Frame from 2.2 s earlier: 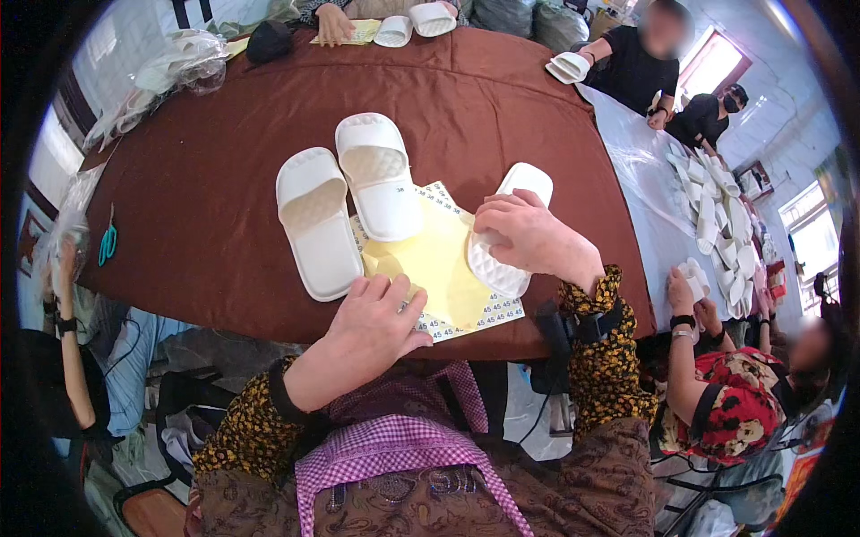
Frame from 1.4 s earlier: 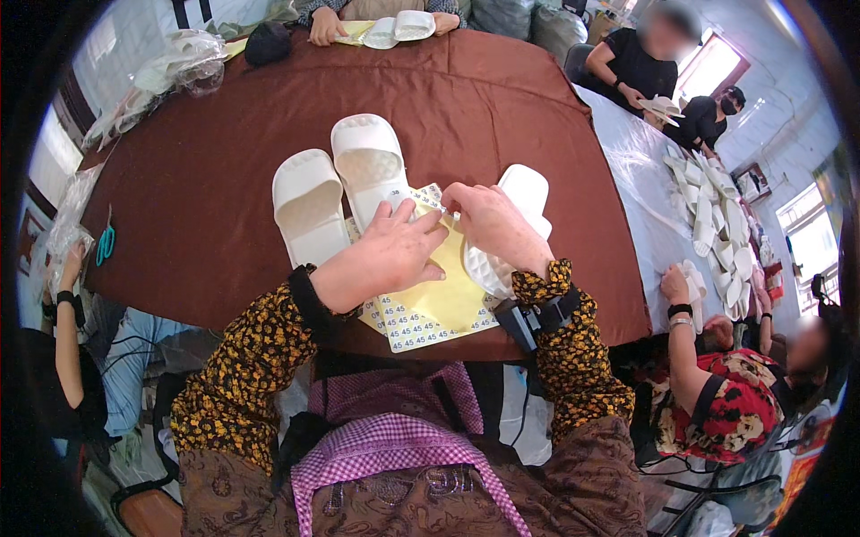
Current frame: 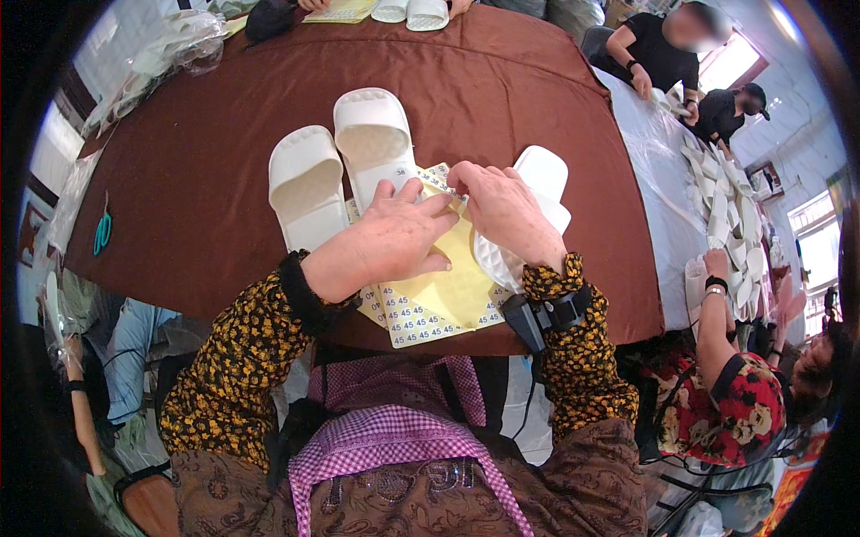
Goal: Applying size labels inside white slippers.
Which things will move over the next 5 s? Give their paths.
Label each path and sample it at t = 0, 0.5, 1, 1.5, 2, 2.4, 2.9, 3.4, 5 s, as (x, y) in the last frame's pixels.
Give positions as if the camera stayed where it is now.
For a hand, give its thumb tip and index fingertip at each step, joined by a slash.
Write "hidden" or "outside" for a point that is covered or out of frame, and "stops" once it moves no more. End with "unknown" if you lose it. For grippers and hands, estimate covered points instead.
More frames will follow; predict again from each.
small round size sticker: (457, 193) (458, 194) (466, 194) (463, 192) (428, 206) (402, 218) (371, 231) (394, 228) (386, 228)
white slide slipper: (309, 195) (309, 195) (309, 195) (313, 207) (322, 215) (334, 212) (354, 208) (366, 210) (379, 201)
left hand: (438, 268)/(449, 221) (437, 269)/(449, 222) (436, 269)/(449, 223) (359, 281)/(360, 245) (334, 281)/(322, 256) (357, 283)/(347, 254) (381, 280)/(378, 243) (386, 279)/(384, 250) (393, 270)/(377, 226)
right hand: (467, 194)/(458, 185) (472, 193)/(461, 185) (479, 184)/(470, 176) (489, 186)/(473, 171) (364, 212)/(345, 206) (362, 228)/(349, 227) (383, 228)/(371, 219) (419, 221)/(399, 215) (437, 232)/(414, 227)

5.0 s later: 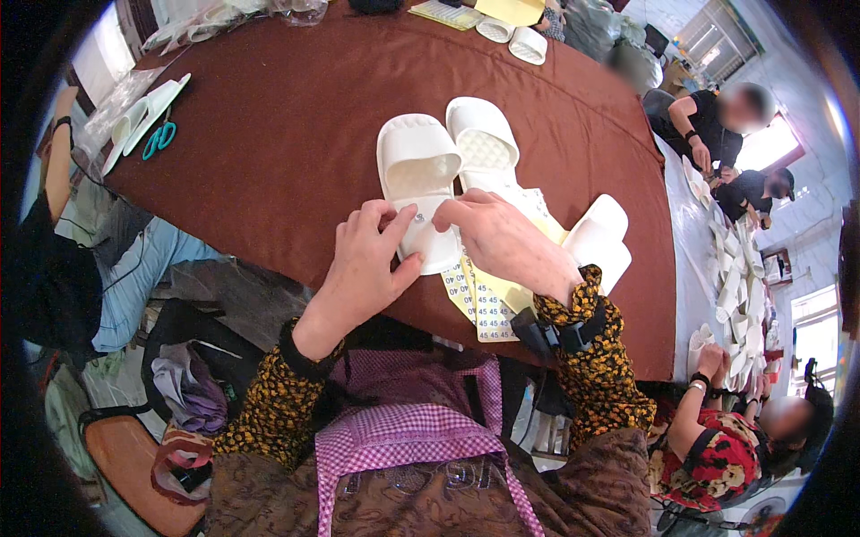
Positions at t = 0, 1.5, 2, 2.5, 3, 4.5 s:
small round size sticker: (419, 217) hidden hidden hidden hidden (389, 219)
white slide slipper: (421, 192) (396, 189) (398, 185) (400, 186) (400, 187) (398, 195)
left hand: (413, 258)/(412, 213) (398, 252)/(400, 228) (398, 245)/(399, 223) (401, 245)/(402, 220) (399, 247)/(401, 221) (381, 219)/(384, 207)
right hand: (466, 234)/(447, 223) (482, 234)/(469, 226) (476, 235)/(462, 225) (480, 241)/(465, 229) (480, 236)/(464, 225) (498, 233)/(483, 224)

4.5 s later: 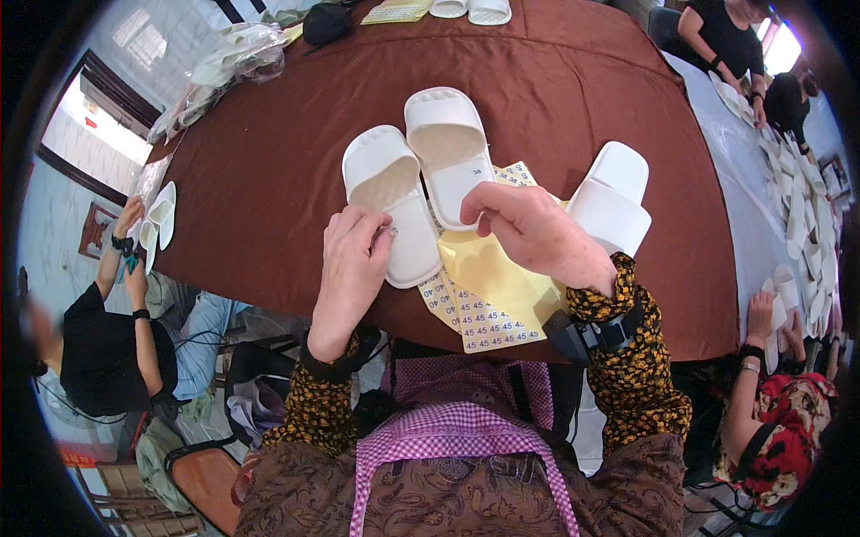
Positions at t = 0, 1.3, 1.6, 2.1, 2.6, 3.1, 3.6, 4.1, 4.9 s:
small round size sticker: (392, 231) hidden hidden (385, 257) (390, 265) hidden hidden hidden hidden
left hand: (385, 233)/(384, 221) (397, 233)/(393, 232) (400, 230)/(393, 227) (378, 257)/(381, 254) (376, 265)/(382, 260) (404, 263)/(388, 235) (407, 263)/(386, 233) (421, 263)/(401, 232) (402, 261)/(387, 231)
right hand: (495, 217)/(474, 213) (497, 220)/(476, 217) (500, 217)/(479, 219) (423, 255)/(411, 232) (405, 266)/(401, 252) (411, 197)/(410, 192) (435, 214)/(432, 210) (442, 239)/(436, 230) (441, 230)/(420, 217)

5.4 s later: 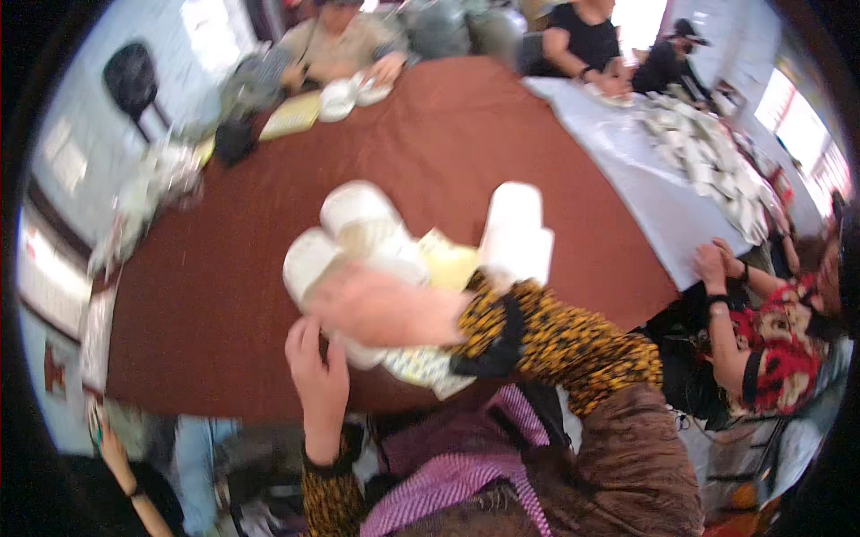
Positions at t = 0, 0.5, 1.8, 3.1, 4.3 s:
left hand: (333, 341)/(316, 320) (358, 343)/(347, 314) (365, 345)/(355, 321) (373, 334)/(357, 308) (372, 334)/(355, 308)
right hand: (338, 320)/(332, 313) (548, 117)/(532, 103) (527, 180)/(512, 190) (538, 175)/(523, 186) (534, 180)/(521, 191)

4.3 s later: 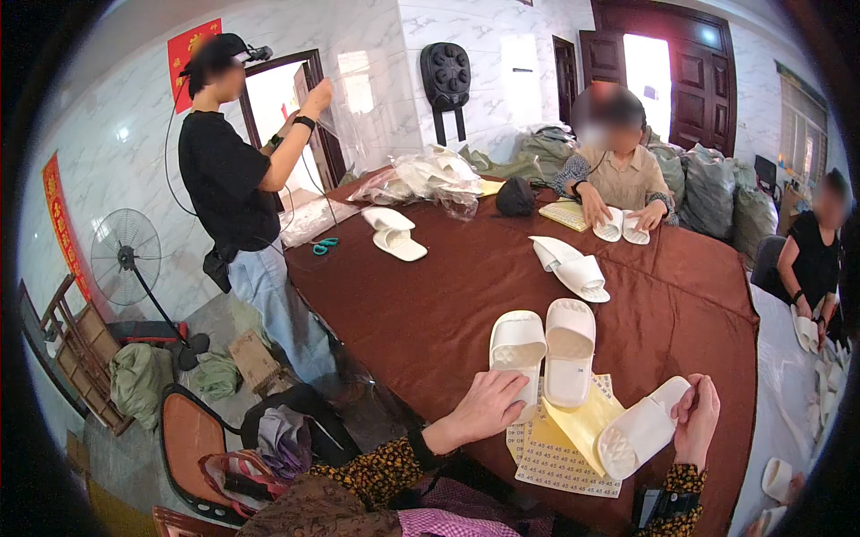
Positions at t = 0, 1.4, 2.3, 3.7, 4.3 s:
left hand: (519, 405)/(526, 379) (517, 407)/(521, 378) (499, 402)/(504, 393) (499, 396)/(508, 380) (502, 398)/(513, 379)
right hand: (706, 377)/(692, 380) (709, 377)/(693, 382) (684, 375)/(669, 375) (708, 373)/(692, 373) (656, 395)/(654, 393)

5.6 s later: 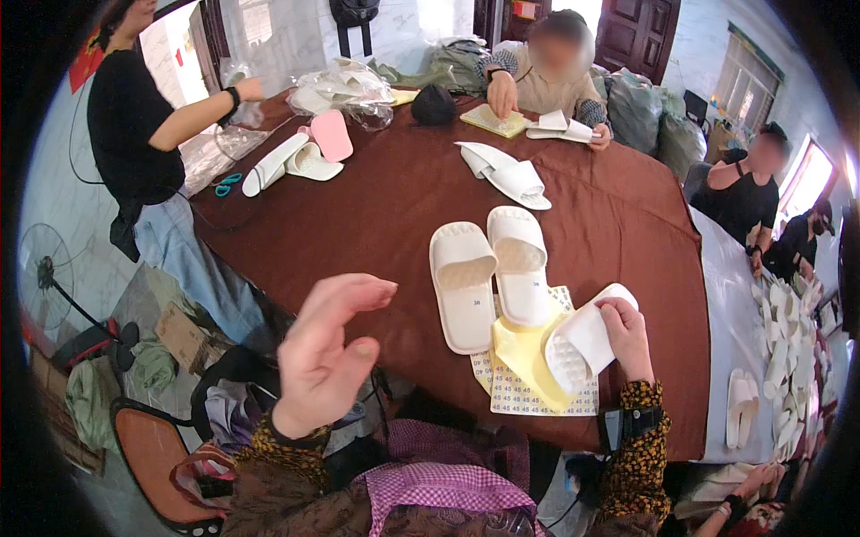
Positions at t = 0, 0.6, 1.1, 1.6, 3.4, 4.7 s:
left hand: (376, 341)/(378, 286) outside (106, 435)/(90, 432) unknown
right hand: (605, 307)/(596, 308) (605, 305)/(596, 305) (613, 314)/(606, 314) (610, 310)/(602, 311) (616, 300)/(610, 297) (520, 430)/(505, 424)

